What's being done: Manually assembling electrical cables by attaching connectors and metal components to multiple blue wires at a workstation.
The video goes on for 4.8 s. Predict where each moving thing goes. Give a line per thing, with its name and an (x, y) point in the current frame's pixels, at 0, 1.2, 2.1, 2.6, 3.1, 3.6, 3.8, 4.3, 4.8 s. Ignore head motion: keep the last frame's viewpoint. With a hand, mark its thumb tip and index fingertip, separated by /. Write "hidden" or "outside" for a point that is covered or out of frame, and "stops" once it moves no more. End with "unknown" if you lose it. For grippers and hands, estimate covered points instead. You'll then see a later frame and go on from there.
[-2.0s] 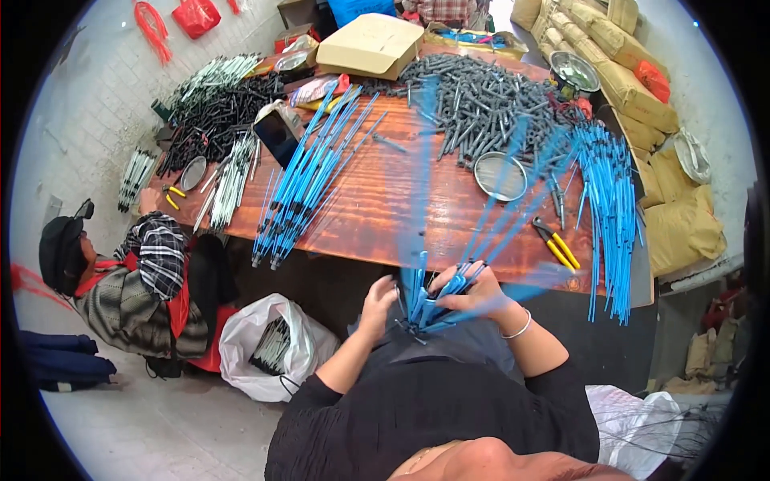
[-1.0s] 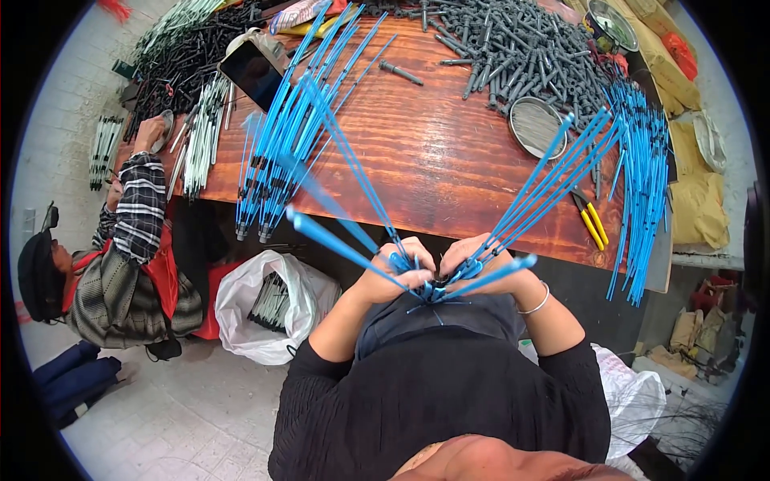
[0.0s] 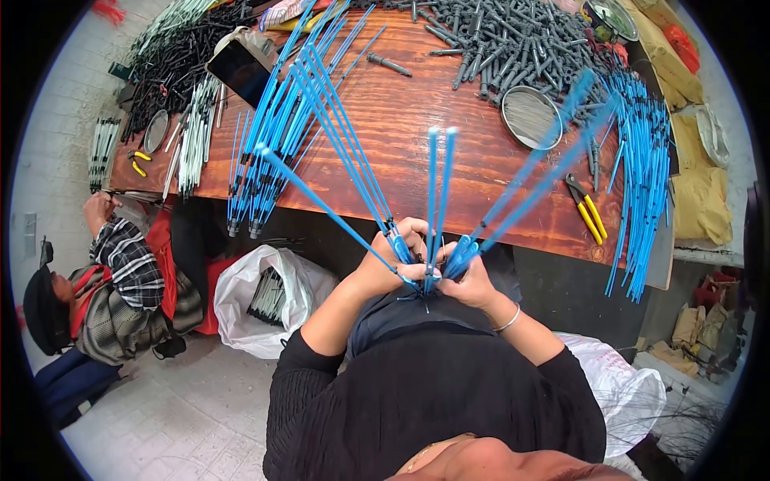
blue umbrella rib assembly: (430, 255) (425, 273) (487, 221) (468, 243) (445, 287) (449, 285) (448, 289) (447, 290) (433, 284)
gray plastic runner tube: (389, 65) (389, 65) (388, 69) (428, 186) (441, 271) (441, 272) (440, 277) (440, 281) (439, 288)
left hand: (438, 278)/(434, 238) (422, 279)/(421, 268) (387, 62)/(369, 64) (427, 202)/(425, 180) (434, 280)/(446, 264) (429, 285)/(447, 263) (433, 291)/(448, 269) (446, 300)/(450, 276) (432, 290)/(461, 222)
right hand: (431, 287)/(435, 259) (431, 289)/(434, 272) (491, 244)/(483, 228) (477, 244)/(475, 239) (453, 294)/(450, 275) (450, 289)/(452, 274) (450, 293)/(450, 276) (446, 298)/(456, 278) (437, 310)/(428, 287)

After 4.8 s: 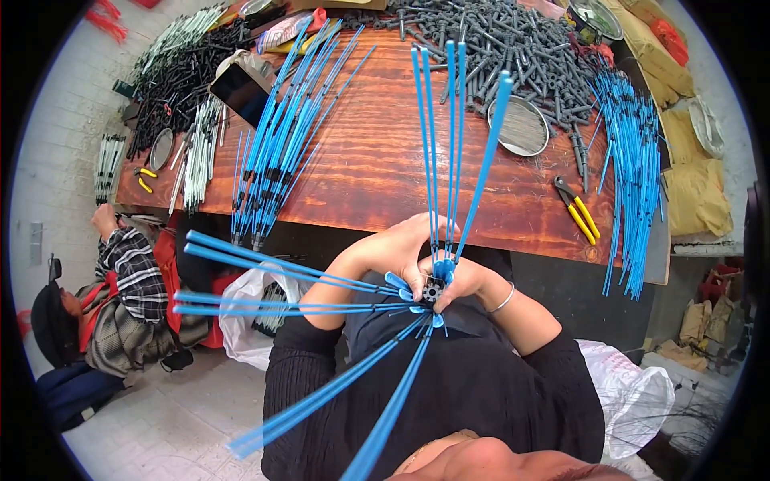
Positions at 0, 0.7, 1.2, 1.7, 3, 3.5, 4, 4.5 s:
blue umbrella rib assembly: (427, 289) (388, 249) (387, 252) (397, 260) (403, 257) (382, 249) (388, 256) (395, 263)
gray plastic runner tube: (432, 291) (387, 258) (387, 262) (390, 266) (387, 269) (383, 265) (393, 262) (395, 264)
yellow-handled pliers: (575, 209) (575, 209) (575, 209) (575, 209) (575, 209) (569, 204) (514, 252) (450, 280)
left hand: (426, 294)/(452, 228) (393, 269)/(381, 247) (396, 278)/(386, 257) (404, 278)/(394, 261) (415, 275)/(399, 268) (407, 270)/(398, 266) (422, 283)/(410, 271) (425, 296)/(411, 271)
right hand: (432, 314)/(423, 292) (394, 290)/(395, 263) (399, 289)/(394, 270) (411, 279)/(408, 274) (413, 271)/(409, 264) (543, 220)/(545, 215) (529, 266)/(523, 250) (471, 293)/(458, 269)

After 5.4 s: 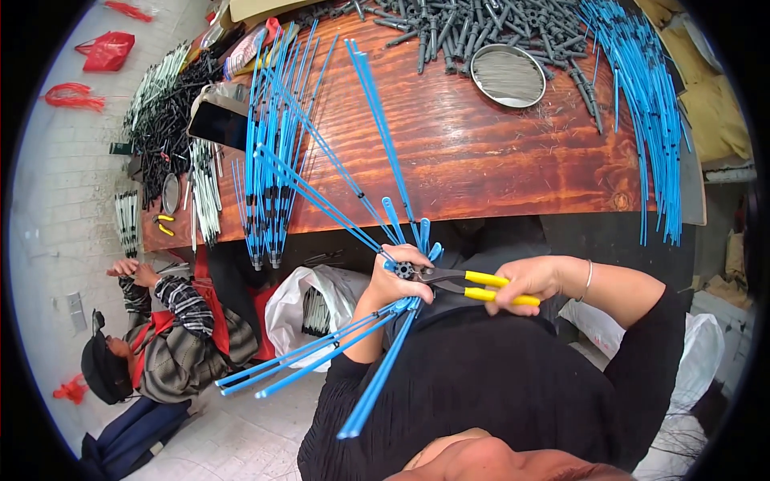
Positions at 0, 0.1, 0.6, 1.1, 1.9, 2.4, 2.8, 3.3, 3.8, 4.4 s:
blue umbrella rib assembly: (399, 262) (398, 259) (403, 255) (415, 254) (432, 239) (362, 124) (266, 119) (272, 157) hidden hidden
gray plastic runner tube: (405, 271) (402, 270) (408, 263) (414, 262) (425, 254) hidden hidden hidden hidden hidden
yellow-handled pliers: (475, 286) (466, 281) (474, 277) (473, 272) (475, 248) (568, 157) (568, 158) (572, 163) stops
left hand: (431, 303)/(427, 264) (431, 304)/(429, 263) (441, 288)/(431, 259) (450, 283)/(433, 252) (460, 263)/(439, 246) (345, 170)/(320, 170) (263, 125)/(244, 118) (234, 293)/(244, 271) (235, 273)/(241, 259) (326, 168)/(312, 152)
right hand: (485, 304)/(488, 303) (487, 304)/(487, 312) (486, 291)/(487, 270) (498, 299)/(488, 281) (501, 247)/(511, 237) (575, 169)/(586, 150) (575, 174)/(589, 154) (594, 154)/(594, 138) (622, 145)/(625, 147) (635, 112)/(634, 118)

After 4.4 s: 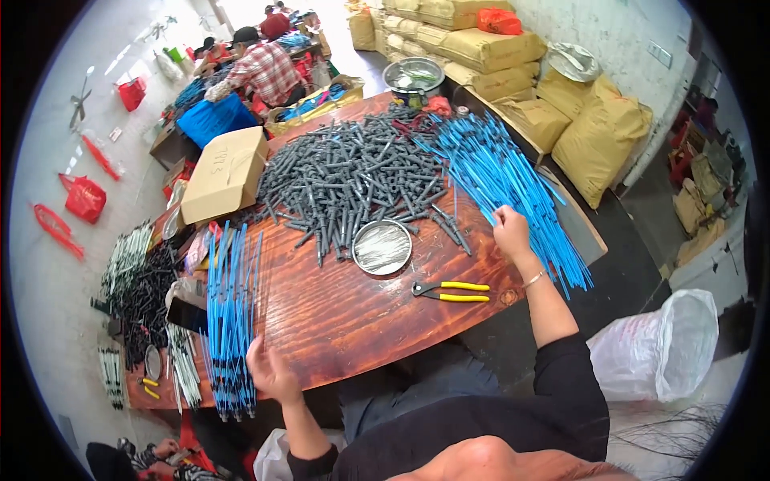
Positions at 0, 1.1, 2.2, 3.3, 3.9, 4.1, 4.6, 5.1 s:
bunch of blue ribs with black tips: hidden (333, 368) (350, 308) (336, 307) (318, 329) (320, 322) (328, 317) (323, 325)
left hand: (269, 352)/(257, 342) (279, 372)/(285, 365) (350, 289)/(350, 287) (330, 286)/(326, 281) (298, 316)/(302, 308) (307, 292)/(306, 287) (305, 303)/(304, 295) (305, 309)/(307, 303)
right hand: (496, 215)/(499, 219) (504, 226)/(510, 229) (427, 336)/(429, 334) (377, 299)/(378, 285) (469, 178)/(472, 176) (430, 212)/(436, 203) (456, 187)/(456, 190) (495, 173)/(498, 173)

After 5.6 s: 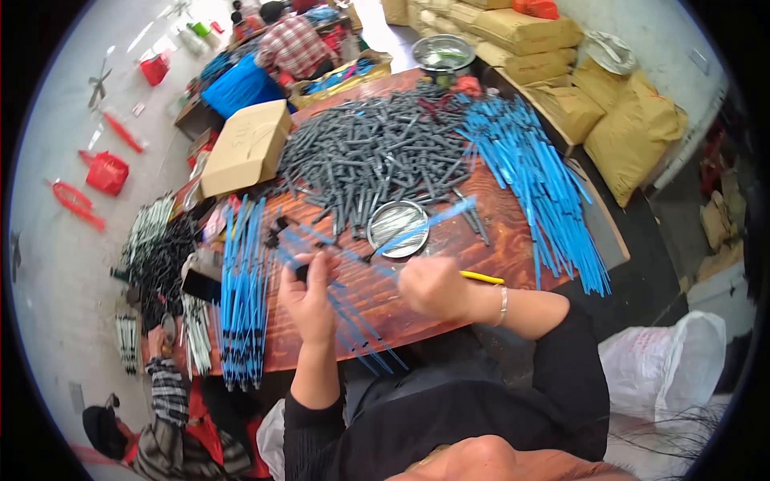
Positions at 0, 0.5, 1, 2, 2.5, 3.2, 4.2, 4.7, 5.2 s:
bunch of blue ribs with black tips: (325, 289) (326, 296) (325, 299) (346, 291) (324, 304) (321, 307) (326, 293) (337, 326) (411, 375)
left hand: (318, 260)/(311, 256) (302, 270)/(300, 266) (306, 277)/(303, 276) (329, 257)/(323, 252) (302, 283)/(300, 271) (303, 284)/(301, 269) (313, 277)/(313, 258) (348, 360)/(348, 351) (420, 394)/(426, 390)
right hand: (404, 282)/(415, 281) (382, 314)/(396, 309) (415, 302)/(422, 298) (408, 294)/(418, 289) (532, 180)/(535, 183) (538, 143)/(540, 143) (359, 288)/(352, 275) (374, 353)/(348, 313) (421, 371)/(411, 357)

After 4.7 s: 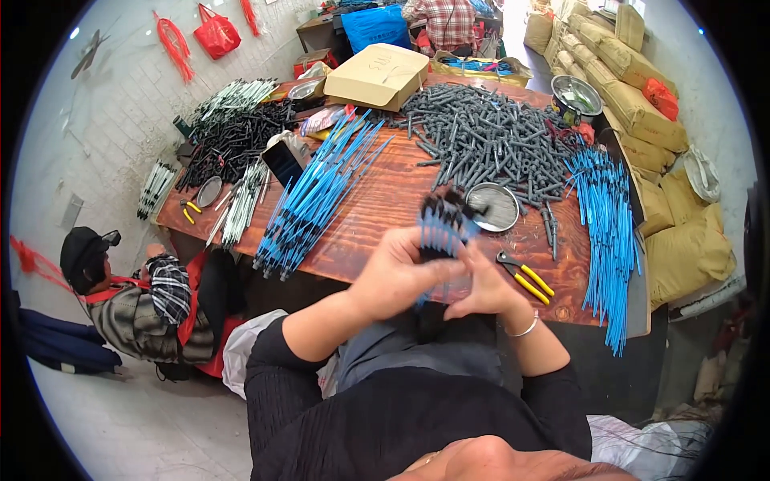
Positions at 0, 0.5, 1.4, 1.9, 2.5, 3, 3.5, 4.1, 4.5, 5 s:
bunch of blue ribs with black tips: (443, 240) (443, 335) (441, 288) stops
thin metal wire: hidden hidden (478, 211) (462, 272) (457, 270) (450, 275) (450, 270) (452, 272) (448, 268) (445, 270)
left hand: (456, 266)/(463, 257) (448, 353)/(457, 351) (443, 302)/(453, 294) unknown
right hand: (444, 289)/(444, 241) (448, 338)/(447, 321) (489, 219)/(483, 213) (481, 283)/(474, 271) (472, 283)/(467, 270) (467, 283)/(463, 268) (474, 281)/(460, 268) (470, 278)/(460, 268) (465, 282)/(457, 268) (465, 282)/(454, 268)

